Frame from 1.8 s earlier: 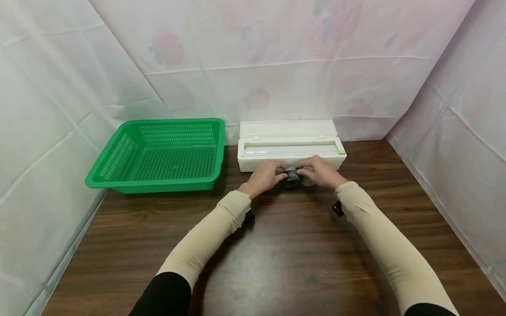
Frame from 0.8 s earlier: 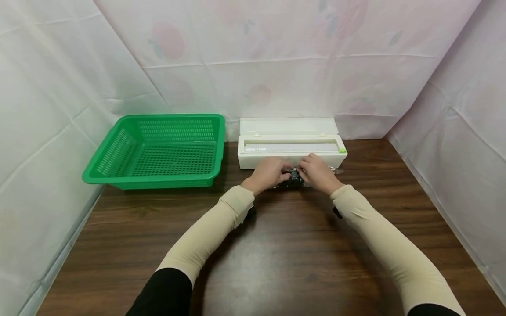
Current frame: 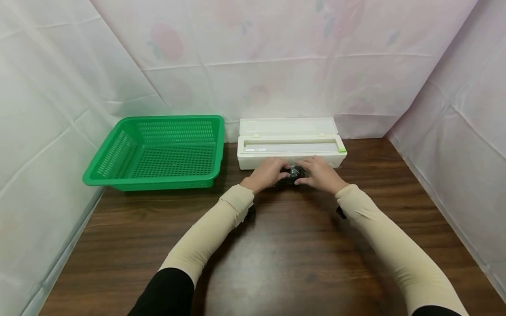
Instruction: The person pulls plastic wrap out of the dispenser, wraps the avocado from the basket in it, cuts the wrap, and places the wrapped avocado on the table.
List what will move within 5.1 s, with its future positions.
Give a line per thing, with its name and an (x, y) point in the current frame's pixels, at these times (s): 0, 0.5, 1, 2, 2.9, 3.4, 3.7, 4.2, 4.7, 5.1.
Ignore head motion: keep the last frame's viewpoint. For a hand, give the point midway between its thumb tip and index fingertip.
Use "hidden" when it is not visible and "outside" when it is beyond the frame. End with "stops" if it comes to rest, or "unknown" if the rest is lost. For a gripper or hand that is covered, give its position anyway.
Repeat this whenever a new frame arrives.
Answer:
dark green avocado: (293, 174) (292, 172) (292, 176) (293, 173) (291, 175) (293, 174) (292, 177) (292, 186) (291, 186) (291, 181)
sheet of clear plastic wrap: (293, 174) (292, 172) (292, 176) (293, 173) (291, 175) (293, 174) (292, 177) (292, 185) (291, 186) (291, 181)
left hand: (283, 173) (282, 174) (278, 179) (282, 171) (282, 174) (284, 174) (283, 179) (283, 187) (282, 187) (278, 179)
right hand: (289, 173) (288, 173) (289, 175) (292, 172) (285, 176) (285, 176) (286, 180) (287, 189) (284, 190) (283, 184)

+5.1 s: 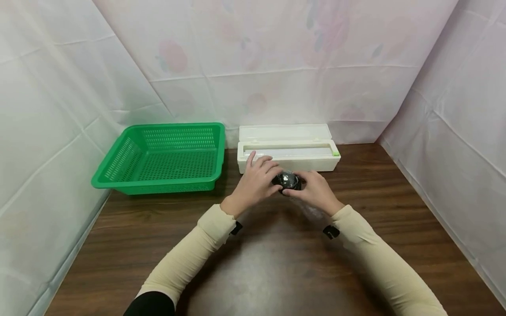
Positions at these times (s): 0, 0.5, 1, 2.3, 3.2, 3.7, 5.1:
dark green avocado: (287, 181) (282, 174) (274, 173) (269, 179) (267, 176) (271, 178) (268, 188)
sheet of clear plastic wrap: (287, 181) (283, 187) (273, 185) (268, 189) (267, 187) (270, 189) (269, 195)
left hand: (276, 179) (264, 164) (261, 171) (258, 177) (258, 176) (260, 176) (255, 140)
right hand: (280, 184) (279, 177) (271, 177) (271, 176) (269, 179) (267, 180) (266, 189)

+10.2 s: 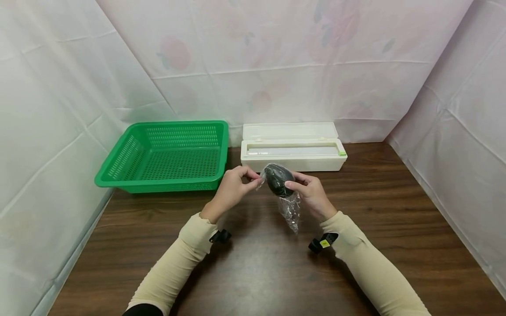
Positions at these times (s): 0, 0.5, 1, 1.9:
dark green avocado: hidden (277, 179) (278, 175) (284, 169)

